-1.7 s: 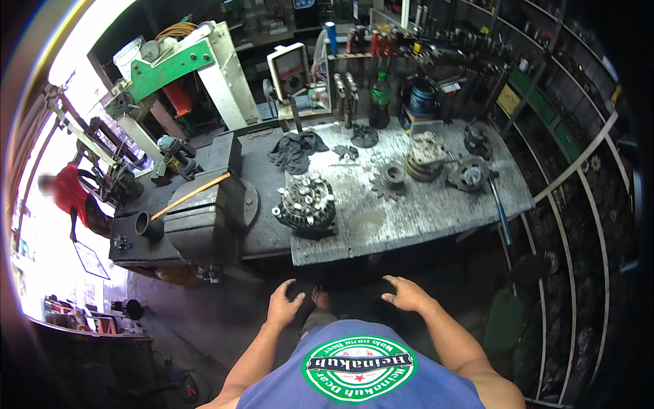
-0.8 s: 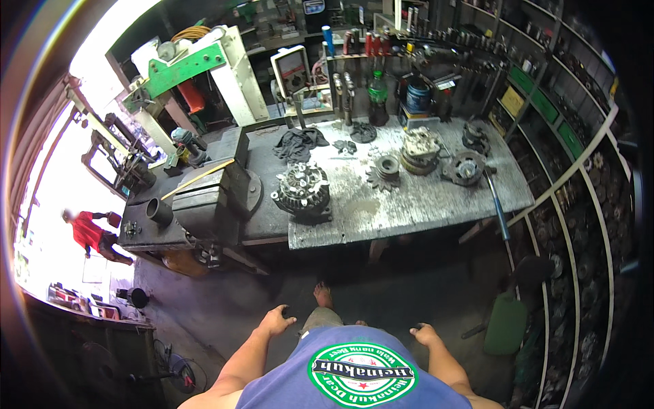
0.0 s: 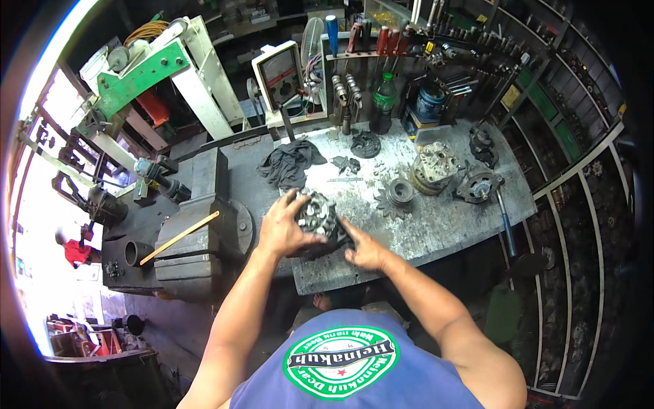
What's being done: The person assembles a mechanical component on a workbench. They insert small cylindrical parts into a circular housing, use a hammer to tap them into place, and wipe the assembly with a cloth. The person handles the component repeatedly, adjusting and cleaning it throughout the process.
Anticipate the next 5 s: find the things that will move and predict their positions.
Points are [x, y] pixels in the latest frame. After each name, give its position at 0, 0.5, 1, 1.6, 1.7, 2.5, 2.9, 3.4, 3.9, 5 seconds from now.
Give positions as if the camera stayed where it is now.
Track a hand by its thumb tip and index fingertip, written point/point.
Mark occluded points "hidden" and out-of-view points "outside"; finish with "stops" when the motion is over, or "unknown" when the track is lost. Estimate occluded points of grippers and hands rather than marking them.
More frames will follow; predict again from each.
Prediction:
black and silver alternator: [319, 223] [302, 215] [300, 219] [282, 206] [283, 206] [297, 218] [294, 222] [300, 224] [322, 215] [327, 208]
dark gray rag: [289, 162] [289, 162] [282, 162] [315, 207] [322, 200] [327, 171] [329, 147] [282, 134] [302, 151] [302, 151]
small dark voltage regulator: [346, 165] [346, 165] [346, 165] [346, 165] [346, 165] [346, 165] [346, 165] [346, 165] [343, 163] [362, 230]
left hand: [321, 243]/[306, 198] [299, 200]/[282, 187] [290, 195]/[261, 202] [283, 187]/[257, 196] [285, 186]/[259, 196] [284, 187]/[259, 196] [281, 200]/[256, 204] [293, 215]/[267, 211] [334, 227]/[304, 208] [346, 233]/[339, 218]
right hand: [347, 254]/[340, 216] [335, 196]/[323, 183] [286, 158]/[287, 148] [308, 254]/[296, 233] [312, 227]/[304, 207] [330, 156]/[334, 151] [323, 162]/[327, 151] [289, 156]/[288, 122] [349, 169]/[354, 163] [371, 224]/[365, 233]

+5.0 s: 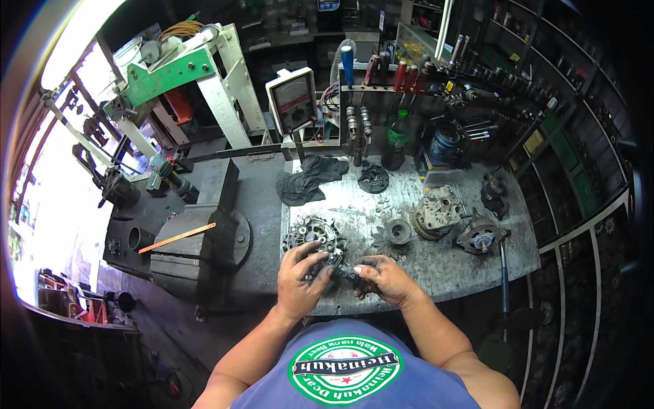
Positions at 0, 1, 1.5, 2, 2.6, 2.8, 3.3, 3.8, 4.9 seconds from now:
small dark voltage regulator: [344, 271] [336, 274] [321, 296] [351, 276] [350, 273] [336, 269] [327, 259] [319, 263] [316, 262]
left hand: [329, 270]/[324, 255] [328, 284]/[324, 270] [301, 289]/[307, 282] [318, 274]/[294, 253] [295, 267]/[284, 234] [294, 263]/[285, 233] [323, 278]/[309, 259] [303, 269]/[299, 249] [311, 275]/[306, 263]
right hand: [356, 266]/[350, 272] [346, 281]/[346, 276] [338, 313]/[337, 278] [354, 273]/[360, 247] [356, 268]/[362, 244] [341, 266]/[346, 242] [335, 248]/[337, 227] [330, 249]/[335, 230] [328, 253]/[339, 238]

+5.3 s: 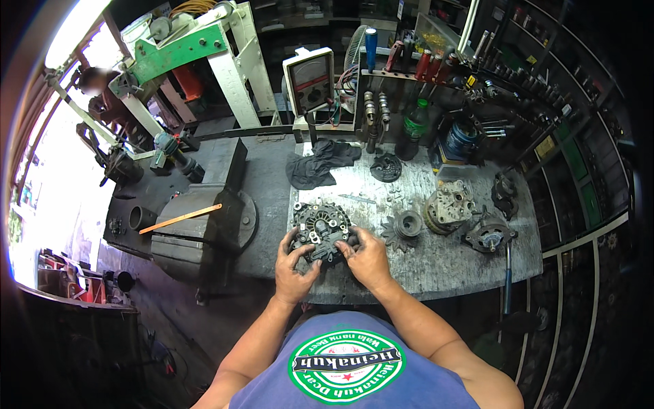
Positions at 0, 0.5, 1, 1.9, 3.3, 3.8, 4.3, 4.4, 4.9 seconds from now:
left hand: [319, 263]/[313, 248] [320, 261]/[314, 246] [330, 262]/[312, 245] [333, 263]/[314, 223] [329, 262]/[314, 228] [330, 260]/[314, 226] [331, 258]/[319, 224] stops
right hand: [335, 245]/[349, 229] [331, 256]/[350, 229] [332, 255]/[349, 226] [331, 257]/[348, 227] [335, 259]/[344, 237] [407, 196]/[406, 194] [392, 197]/[392, 197] [371, 218]/[369, 213] [345, 246]/[342, 236]

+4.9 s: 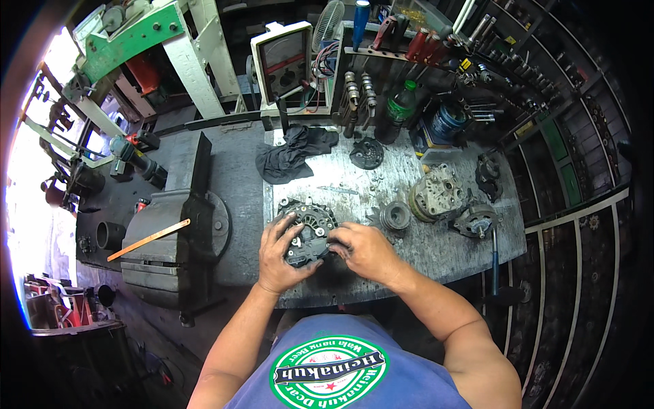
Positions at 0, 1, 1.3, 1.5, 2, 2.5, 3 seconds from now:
small dark voltage regulator: [308, 248] [304, 249] [295, 246] [293, 245] [298, 247] [308, 245] [308, 248]
blue-handled screwdriver: [360, 29] [360, 29] [360, 29] [360, 29] [360, 29] outside [377, 222]
left hand: [317, 261]/[302, 226] [314, 262]/[296, 227] [311, 261]/[287, 224] [309, 261]/[285, 225] [310, 259]/[290, 225] [315, 256]/[301, 223] [316, 259]/[301, 224]
right hand: [334, 249]/[329, 239] [327, 252]/[325, 242] [403, 230]/[406, 224] [483, 225]/[486, 223] [379, 125]/[394, 97] outside [371, 225]/[391, 192]

